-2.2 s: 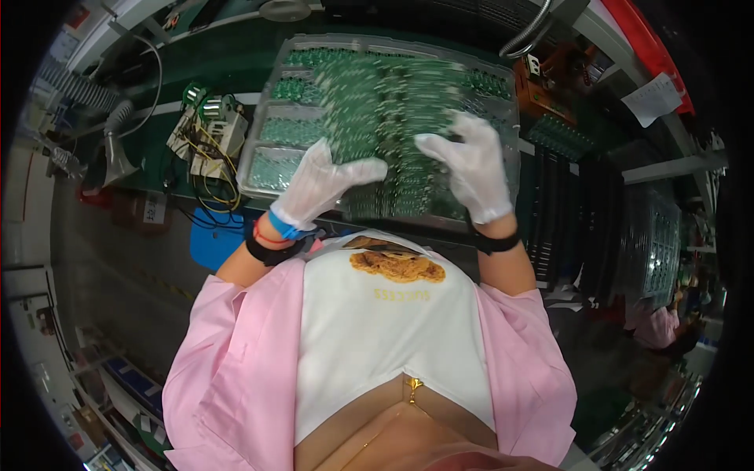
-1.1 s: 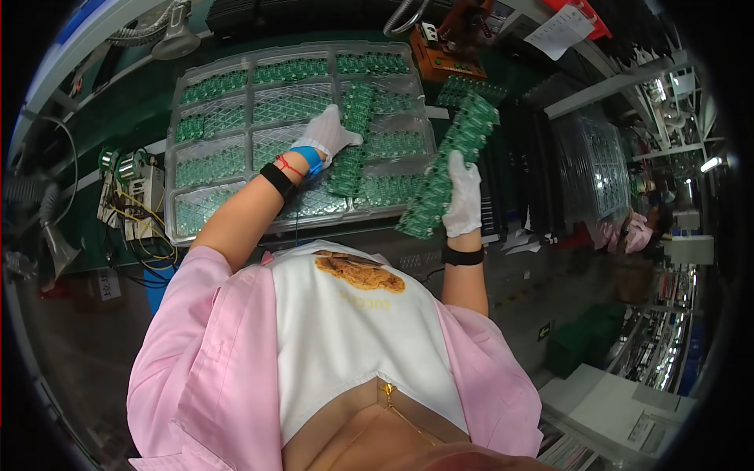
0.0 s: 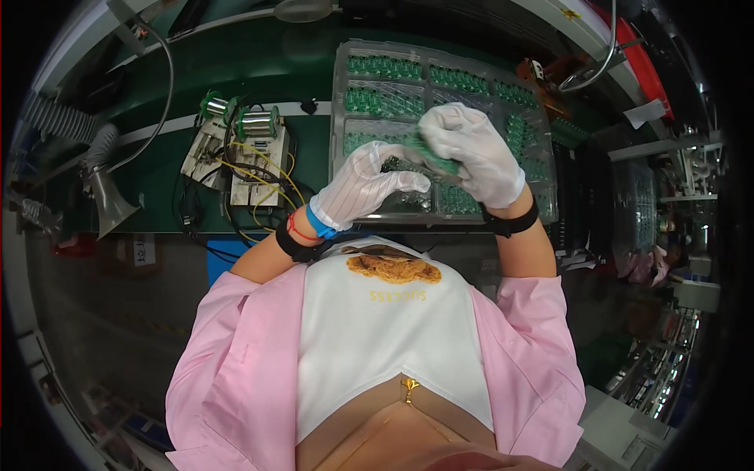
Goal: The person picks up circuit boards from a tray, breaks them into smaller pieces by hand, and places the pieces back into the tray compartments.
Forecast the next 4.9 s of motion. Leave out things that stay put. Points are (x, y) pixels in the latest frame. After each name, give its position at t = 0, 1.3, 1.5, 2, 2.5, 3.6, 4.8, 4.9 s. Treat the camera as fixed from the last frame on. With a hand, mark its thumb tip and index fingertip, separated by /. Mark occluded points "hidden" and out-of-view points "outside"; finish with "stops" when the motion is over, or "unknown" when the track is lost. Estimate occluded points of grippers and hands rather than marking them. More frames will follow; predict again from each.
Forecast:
green circuit board strip: (415, 167) (414, 153) (415, 149) (416, 158) (419, 162) (408, 161) (417, 165) (421, 164)
left hand: (409, 187)/(419, 179) (422, 174)/(424, 162) (419, 163)/(415, 140) (420, 161)/(418, 148) (422, 174)/(418, 152) (412, 169)/(412, 148) (410, 167)/(408, 151) (413, 173)/(420, 162)
right hand: (428, 133)/(425, 144) (426, 87)/(420, 93) (404, 95)/(410, 93) (421, 140)/(425, 131) (420, 98)/(422, 97) (429, 101)/(428, 96) (422, 148)/(418, 134) (431, 153)/(429, 138)

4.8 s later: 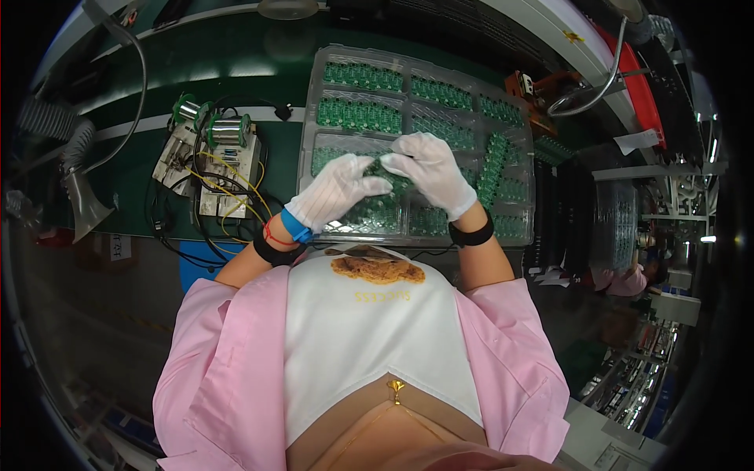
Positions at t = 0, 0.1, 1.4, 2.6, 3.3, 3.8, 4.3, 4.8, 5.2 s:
green circuit board strip: (384, 188) (388, 188) (383, 179) (377, 183) (359, 146) (370, 163) (382, 175) (378, 157) (390, 170)
left hand: (377, 189)/(376, 172) (380, 196)/(387, 185) (381, 193)/(389, 175) (367, 182)/(383, 169) (361, 168)/(358, 136) (370, 166)/(360, 144) (380, 177)/(380, 171) (372, 157)/(364, 139) (386, 175)/(388, 158)
right hand: (390, 171)/(387, 157) (400, 177)/(397, 162) (398, 163)/(399, 153) (403, 174)/(387, 153) (435, 119)/(433, 120) (412, 132)/(420, 127) (450, 121)/(443, 122) (437, 120)/(450, 115) (421, 147)/(413, 140)

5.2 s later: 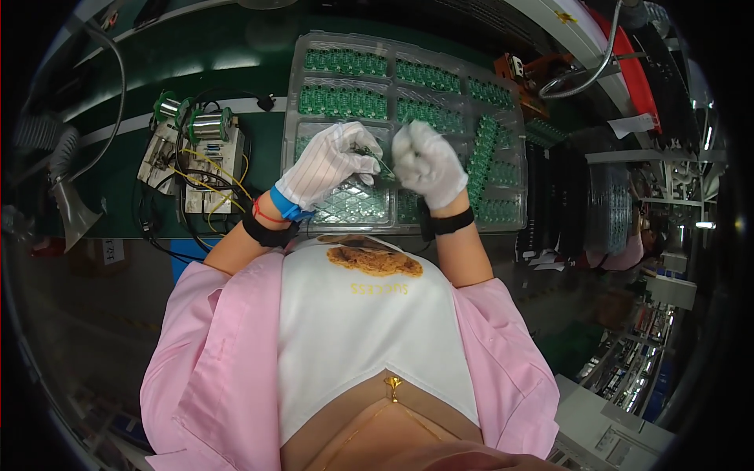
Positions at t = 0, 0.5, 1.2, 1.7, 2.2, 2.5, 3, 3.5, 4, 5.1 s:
green circuit board strip: (483, 151) (483, 151) (483, 151) (483, 151) (487, 171) (423, 210) (434, 206) (409, 175) (457, 182) (463, 194)
green circuit board strip: (375, 159) (348, 138) hidden hidden hidden hidden hidden hidden hidden hidden
left hand: (371, 164)/(372, 147) (362, 140)/(362, 131) (360, 132)/(341, 99) (328, 138)/(318, 114) (374, 172)/(370, 146) (420, 202)/(430, 177) (436, 198)/(430, 180) (413, 172)/(413, 155) (468, 180)/(456, 164) (489, 184)/(493, 180)
right hand: (407, 134)/(399, 126) (444, 112)/(452, 113) (457, 111)/(463, 113) (480, 173)/(505, 179) (487, 200)/(495, 202) (435, 209)/(455, 183) (455, 197)/(454, 185) (455, 116)/(463, 111) (469, 184)/(466, 163) (505, 165)/(506, 160)

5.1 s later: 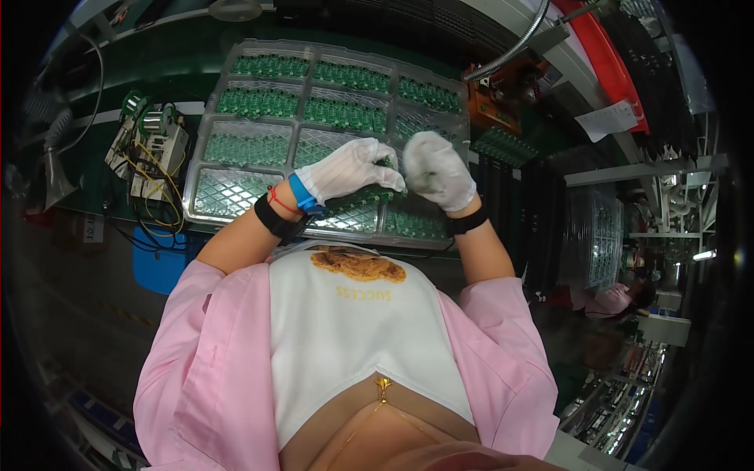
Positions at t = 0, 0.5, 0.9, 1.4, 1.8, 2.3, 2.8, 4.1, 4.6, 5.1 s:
green circuit board strip: (359, 194) (348, 177) (355, 181) (354, 185) (358, 176) (374, 184) (361, 183) (364, 171) (380, 198) (373, 168)
left hand: (389, 182)/(397, 178) (372, 161)/(377, 135) (372, 162)/(368, 140) (363, 182)/(369, 160) (366, 170)/(354, 147) (381, 191)/(376, 174) (366, 181)/(353, 152) (370, 171)/(358, 148) (381, 194)/(389, 180) (371, 165)/(376, 118)
right hand: (411, 159)/(411, 152) (405, 120)/(415, 113) (378, 151)/(387, 144) (416, 125)/(422, 123) (406, 129)/(419, 121) (423, 146)/(416, 152) (423, 128)/(435, 119) (420, 131)/(429, 125) (430, 161)/(428, 153) (440, 127)/(449, 123)

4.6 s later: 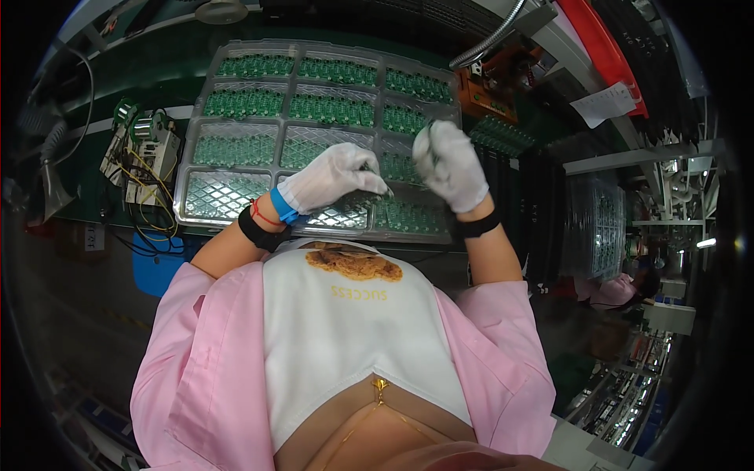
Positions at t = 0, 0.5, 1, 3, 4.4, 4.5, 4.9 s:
green circuit board strip: (365, 192) (358, 162) (387, 186) (376, 168) hidden hidden hidden
left hand: (368, 188)/(376, 174) (357, 159)/(360, 111) (372, 197)/(383, 176) (375, 167)/(373, 136) (214, 136)/(211, 131) (216, 138)/(215, 130) (213, 136)/(214, 126)
right hand: (417, 152)/(414, 143) (431, 118)/(441, 114) (404, 167)/(403, 160) (415, 140)/(421, 134) (236, 129)/(241, 138) (229, 131)/(236, 137) (226, 138)/(239, 127)

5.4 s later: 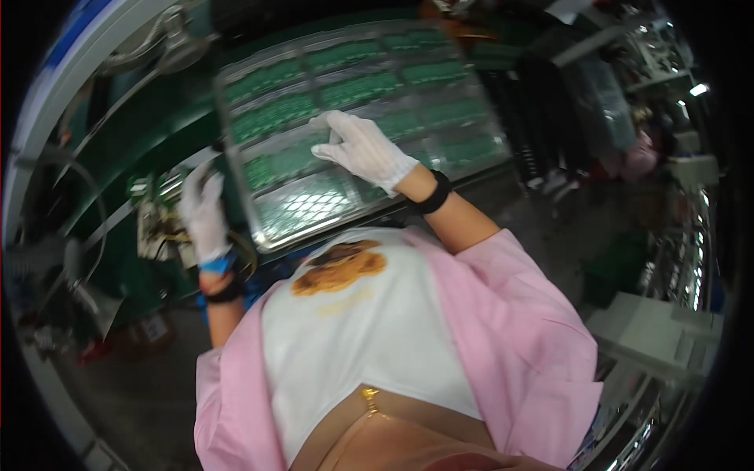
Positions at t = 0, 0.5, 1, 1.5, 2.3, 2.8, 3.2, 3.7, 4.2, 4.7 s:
green circuit board panel: (497, 60) (493, 61) (481, 71) (452, 93) (430, 95) (462, 109) (423, 110) (324, 144) (202, 205) (171, 205)
green circuit board strip: hidden hidden hidden (419, 99) (354, 109) (313, 78) stops
left hand: (212, 178)/(209, 165) (238, 226)/(213, 216) (320, 208)/(293, 201) (422, 140)/(419, 109) (349, 80)/(369, 76) (318, 66)/(315, 78) (346, 63)/(321, 76) (249, 213)/(248, 195) (176, 211)/(177, 190) (175, 209)/(162, 189)
right hand: (321, 147)/(324, 115) (510, 69)/(509, 51) (511, 61)/(510, 63) (482, 108)/(470, 84) (426, 72)/(408, 86) (465, 84)/(448, 90) (415, 130)/(409, 105) (334, 230)/(330, 187) (312, 130)/(315, 142) (288, 155)/(297, 138)

